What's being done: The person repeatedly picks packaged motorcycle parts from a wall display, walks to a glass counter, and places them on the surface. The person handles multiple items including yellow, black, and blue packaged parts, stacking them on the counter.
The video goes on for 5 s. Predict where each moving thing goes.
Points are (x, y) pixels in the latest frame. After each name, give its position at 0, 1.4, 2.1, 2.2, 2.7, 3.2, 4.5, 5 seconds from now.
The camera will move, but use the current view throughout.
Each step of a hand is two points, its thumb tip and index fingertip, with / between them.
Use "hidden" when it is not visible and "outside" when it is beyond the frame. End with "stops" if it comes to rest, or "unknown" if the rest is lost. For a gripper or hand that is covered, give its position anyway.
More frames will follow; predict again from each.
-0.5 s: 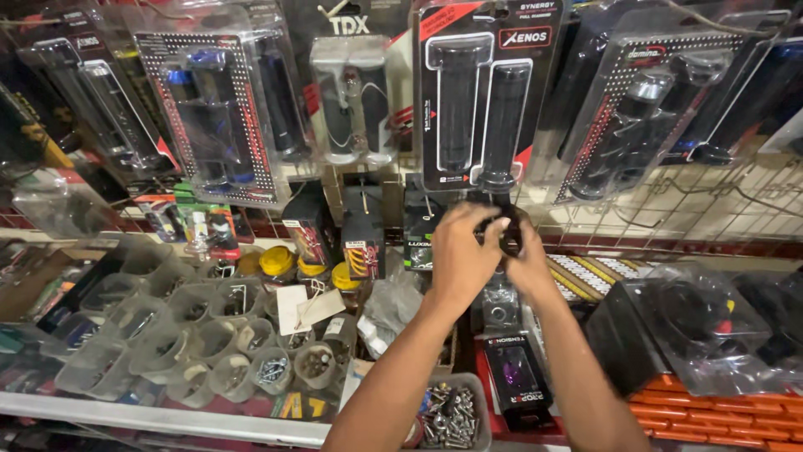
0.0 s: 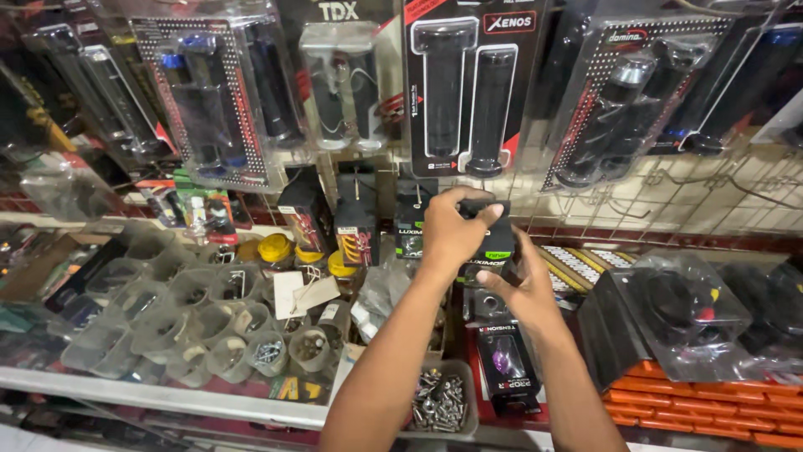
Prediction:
black and green Luximos box: (487, 244) outside hidden hidden hidden hidden hidden hidden
left hand: (499, 212)/(486, 197) outside unknown
right hand: (478, 277)/(499, 226) outside unknown

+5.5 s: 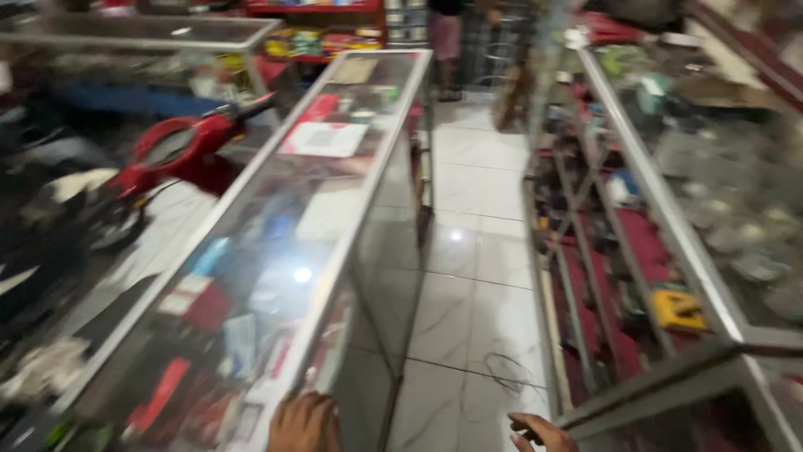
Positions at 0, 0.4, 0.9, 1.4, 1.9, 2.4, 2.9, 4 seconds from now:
black and green Luximos box: hidden outside outside outside outside outside outside (623, 317)
left hand: (333, 412)/(331, 400) (590, 396)/(596, 378) outside outside outside outside outside (656, 355)/(632, 299)
right hand: (511, 428)/(507, 409) (659, 422)/(662, 401) outside outside outside outside outside (643, 350)/(662, 306)

